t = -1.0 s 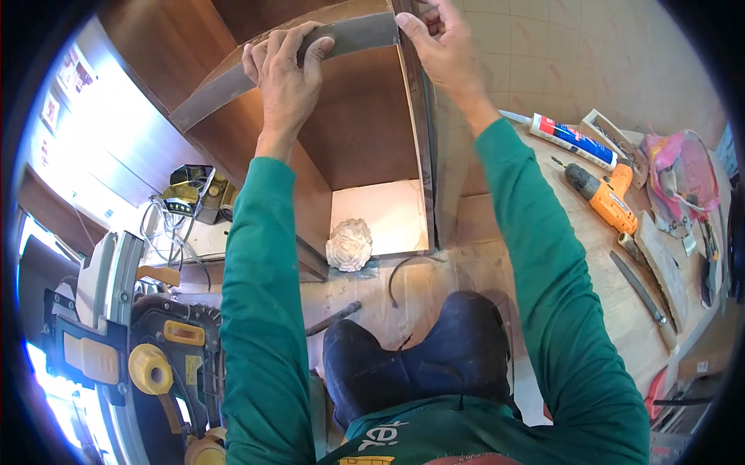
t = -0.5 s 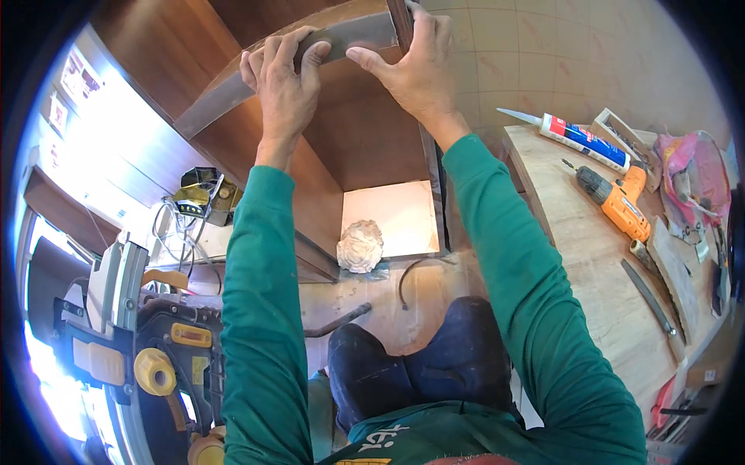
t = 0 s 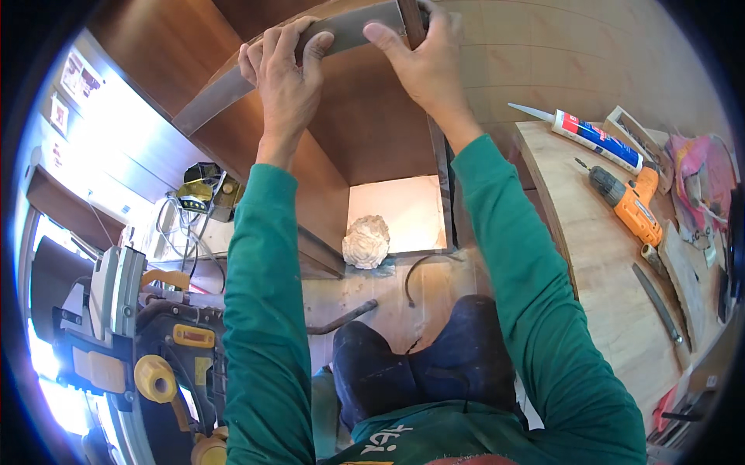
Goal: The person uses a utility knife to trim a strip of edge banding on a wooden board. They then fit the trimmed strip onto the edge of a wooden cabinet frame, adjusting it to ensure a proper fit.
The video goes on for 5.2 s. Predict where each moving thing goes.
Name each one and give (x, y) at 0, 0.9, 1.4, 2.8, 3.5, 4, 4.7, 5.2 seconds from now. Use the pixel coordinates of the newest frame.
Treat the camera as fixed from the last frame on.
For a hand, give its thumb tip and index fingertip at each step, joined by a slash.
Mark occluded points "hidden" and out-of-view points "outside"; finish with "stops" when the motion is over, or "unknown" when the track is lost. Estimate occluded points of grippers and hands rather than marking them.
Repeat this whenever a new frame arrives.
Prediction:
right hand: (384, 18)/outside (467, 13)/(468, 13) (387, 27)/(422, 18) (413, 58)/(436, 31) (406, 67)/(425, 43) (404, 68)/(423, 43) (411, 41)/(425, 25) (410, 42)/(420, 34)

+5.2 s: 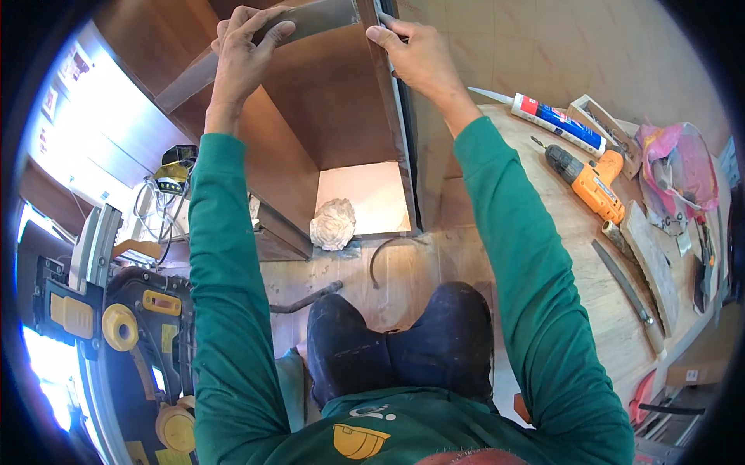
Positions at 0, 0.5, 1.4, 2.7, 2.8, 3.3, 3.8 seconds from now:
gray-brown edge banding strip: (254, 41) (255, 40) (252, 43) (232, 52) stops
left hand: (292, 26)/(290, 11) (295, 20)/(294, 9) (300, 17)/(297, 9) (313, 15)/(303, 0) (310, 16)/outside (229, 44)/(183, 78) (206, 59)/(167, 99)
right hand: (368, 30)/(382, 23) (369, 29)/(380, 21) (357, 20)/outside outside outside outside outside

